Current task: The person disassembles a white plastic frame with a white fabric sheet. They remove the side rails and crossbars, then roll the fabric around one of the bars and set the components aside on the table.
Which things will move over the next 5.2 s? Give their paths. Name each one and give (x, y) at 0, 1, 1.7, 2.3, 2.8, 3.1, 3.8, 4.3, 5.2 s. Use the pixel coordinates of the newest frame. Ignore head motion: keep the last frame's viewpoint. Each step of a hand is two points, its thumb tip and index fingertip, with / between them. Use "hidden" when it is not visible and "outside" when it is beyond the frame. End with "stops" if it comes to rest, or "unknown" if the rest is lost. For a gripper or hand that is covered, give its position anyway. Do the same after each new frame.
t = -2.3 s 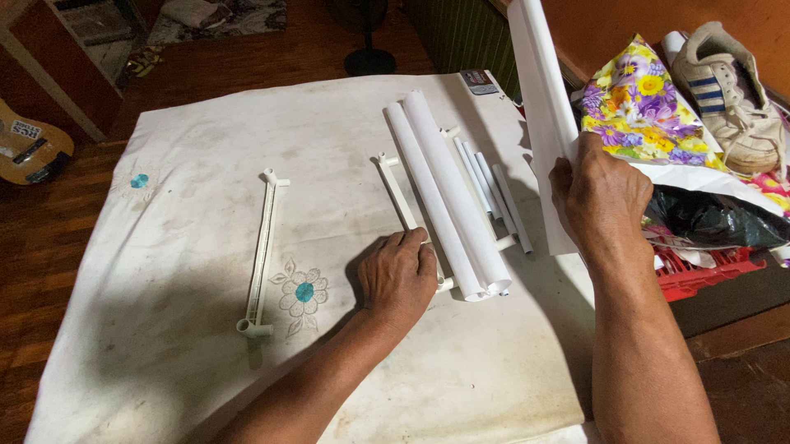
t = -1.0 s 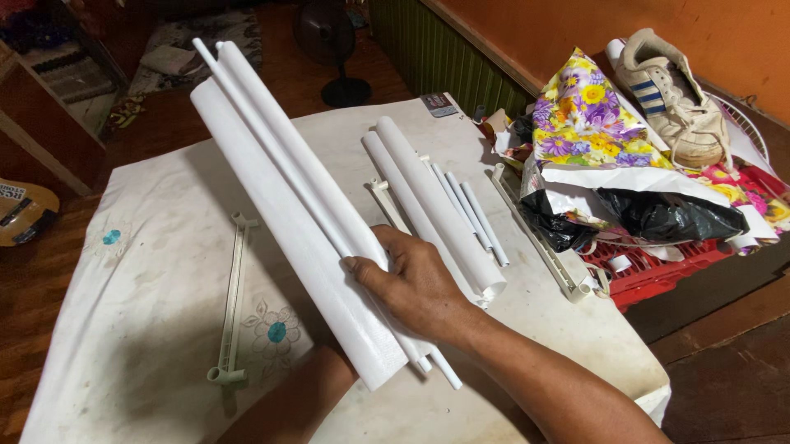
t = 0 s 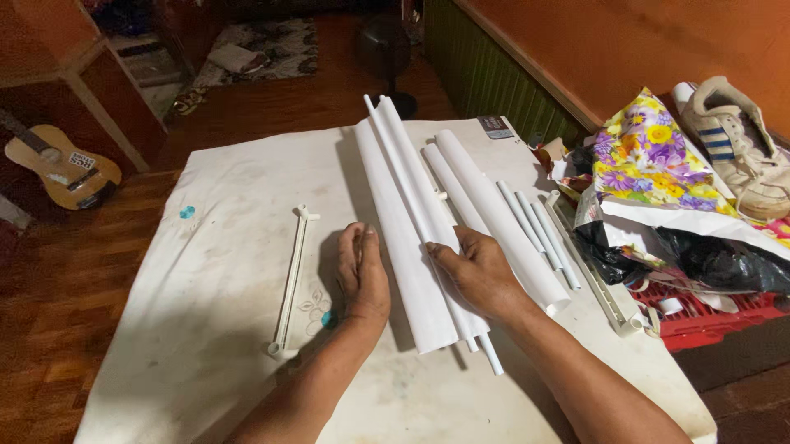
white fabric sheet: (417, 228) (388, 233) (379, 234) (396, 235) (397, 234) (395, 232) (373, 221) (326, 216) (329, 213)
pair of long white rods: (430, 232) (396, 242) (380, 236) (412, 245) (390, 237) (388, 236) (363, 228) (315, 221) (307, 224)
left hand: (371, 232)/(371, 227) (384, 232)/(382, 237) (375, 230)/(379, 234) (406, 245)/(406, 235) (384, 232)/(393, 244) (390, 229)/(395, 242) (377, 233)/(381, 242) (332, 216)/(327, 218) (326, 217)/(324, 219)
right hand: (432, 247)/(432, 250) (399, 249)/(392, 252) (404, 258)/(416, 254) (418, 264)/(426, 248) (415, 266)/(406, 250) (407, 270)/(395, 259) (398, 285)/(403, 265) (412, 278)/(431, 291) (377, 322)/(398, 344)

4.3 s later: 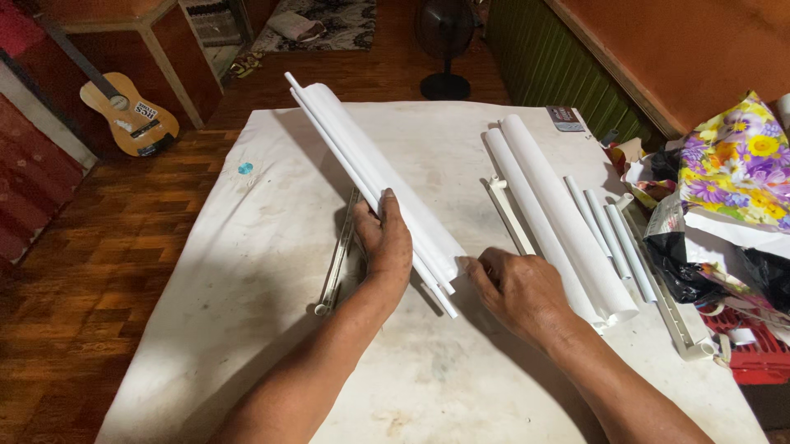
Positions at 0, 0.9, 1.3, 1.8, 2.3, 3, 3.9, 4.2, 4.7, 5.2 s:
white fabric sheet: (383, 191) (385, 189) (377, 197) (337, 151) (343, 181) (298, 182) (280, 210) (234, 219) (253, 214) (366, 250)
pair of long white rods: (370, 195) (363, 198) (358, 207) (349, 196) (337, 207) (314, 226) (369, 274) (470, 314) (636, 198) (603, 214)
left hand: (389, 192)/(382, 193) (383, 193)/(378, 195) (376, 203)/(366, 202) (325, 151)/(324, 162) (309, 160)/(309, 177) (266, 168)/(258, 187) (234, 199)/(241, 210) (190, 212)/(189, 222) (214, 200)/(215, 204) (336, 200)/(351, 202)
right hand: (468, 265)/(483, 282) (429, 304)/(445, 330) (430, 310)/(445, 333) (469, 295)/(454, 279) (431, 293)/(445, 315) (431, 300)/(434, 295) (483, 325)/(479, 302) (610, 367)/(587, 336) (682, 287)/(690, 303) (622, 263)/(636, 272)

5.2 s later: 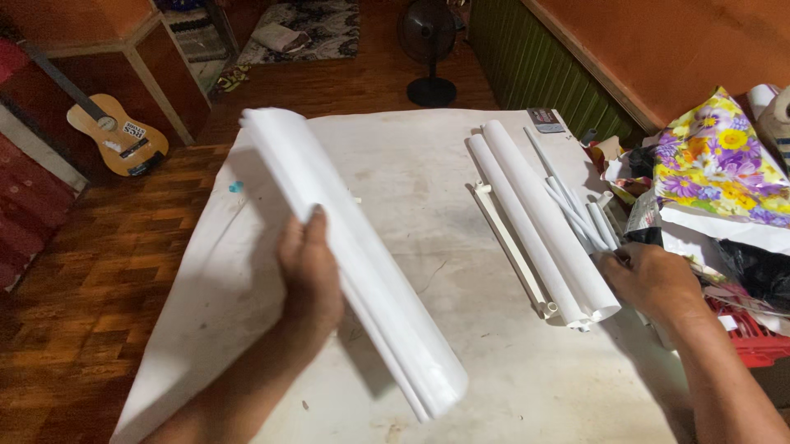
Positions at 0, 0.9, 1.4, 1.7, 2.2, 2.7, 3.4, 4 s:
white fabric sheet: (352, 259) (457, 303) (458, 280) (445, 279) (447, 280) (451, 284) (441, 254) (496, 201)
pair of long white rods: (578, 212) (568, 228) stops
left hand: (319, 212)/(334, 213) (430, 264)/(429, 273) (430, 241)/(417, 237) (408, 229)/(409, 234) (408, 237)/(407, 234) (401, 230)/(420, 239) (419, 240)/(422, 239) (435, 253)/(429, 240)
right hand: (602, 258)/(617, 266) (583, 258)/(595, 256) (482, 257)/(505, 265) (446, 256)/(471, 262) (443, 246)/(454, 246) (428, 258)/(438, 279) (440, 231)/(451, 247) (500, 211)/(501, 215)

